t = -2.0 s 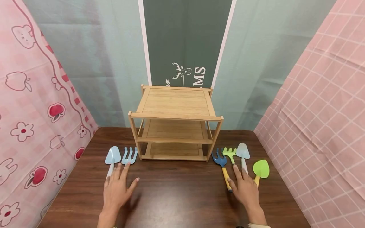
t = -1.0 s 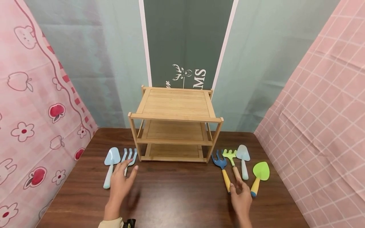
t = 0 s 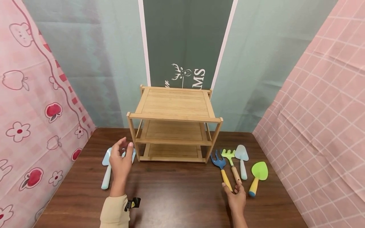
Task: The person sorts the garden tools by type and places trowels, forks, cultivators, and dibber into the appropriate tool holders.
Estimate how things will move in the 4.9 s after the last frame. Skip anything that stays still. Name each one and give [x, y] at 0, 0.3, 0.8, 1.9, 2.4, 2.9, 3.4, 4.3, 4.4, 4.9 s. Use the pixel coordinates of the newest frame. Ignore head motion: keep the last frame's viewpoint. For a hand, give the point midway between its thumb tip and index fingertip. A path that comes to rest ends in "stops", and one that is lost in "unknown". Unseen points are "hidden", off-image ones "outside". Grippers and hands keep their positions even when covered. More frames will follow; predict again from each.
blue hand fork with yellow handle: [222, 169] [222, 169] [222, 169] [224, 170] [225, 169] [225, 167] [229, 166] [236, 155] [237, 153] [240, 148]
left hand: [129, 143] [128, 137] [131, 128] [132, 117] [135, 120] stops
right hand: [237, 185] [237, 185] [235, 187] [237, 187] [239, 185] [238, 185] [241, 186] [250, 178] [250, 175] [254, 171]

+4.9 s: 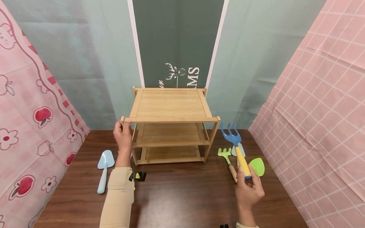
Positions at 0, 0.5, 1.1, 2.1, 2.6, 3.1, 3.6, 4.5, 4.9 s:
blue hand fork with yellow handle: [237, 147] [238, 141] [236, 133] [223, 119] [212, 113] [204, 106] [200, 103] [196, 102] [196, 103]
right hand: [251, 169] [253, 163] [251, 155] [237, 138] [227, 129] [218, 118] [213, 111] [206, 113] [205, 116]

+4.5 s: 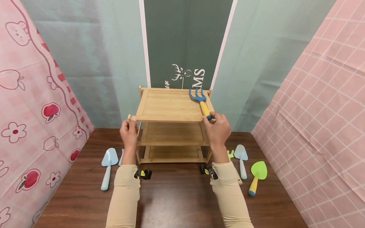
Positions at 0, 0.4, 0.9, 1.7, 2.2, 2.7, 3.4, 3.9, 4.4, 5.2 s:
right hand: [211, 115] [210, 117] [212, 122] [207, 146] [214, 158] [223, 164] [233, 174] [239, 178] [240, 175] [241, 178]

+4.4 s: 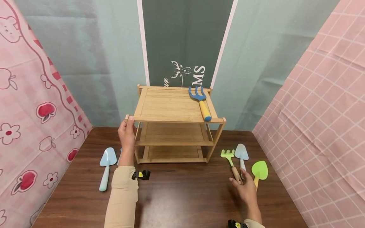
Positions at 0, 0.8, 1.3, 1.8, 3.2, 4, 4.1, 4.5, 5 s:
green hand rake with wooden handle: [232, 165] [232, 165] [232, 165] [232, 164] [237, 161] [240, 145] [241, 144] [244, 140] [243, 134]
right hand: [241, 175] [242, 178] [243, 180] [244, 177] [250, 174] [256, 164] [257, 162] [260, 159] [261, 155]

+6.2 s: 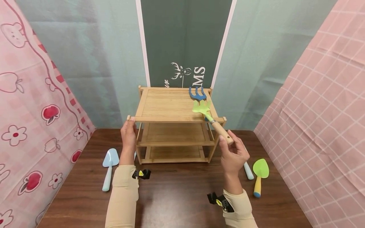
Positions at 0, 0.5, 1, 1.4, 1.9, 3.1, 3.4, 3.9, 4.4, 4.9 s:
green hand rake with wooden handle: [212, 121] [202, 118] [197, 111] [192, 107] [186, 103] [180, 102] [177, 102] stops
right hand: [231, 136] [219, 132] [216, 126] [208, 121] [201, 112] [184, 107] [181, 108] [178, 111] [178, 113] [180, 122]

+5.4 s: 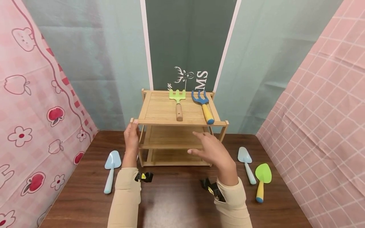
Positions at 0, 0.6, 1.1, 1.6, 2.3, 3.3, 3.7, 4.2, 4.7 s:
right hand: [193, 143] [207, 152] [216, 155] [226, 160] [241, 170] [256, 186] [260, 195] [267, 193] [267, 199]

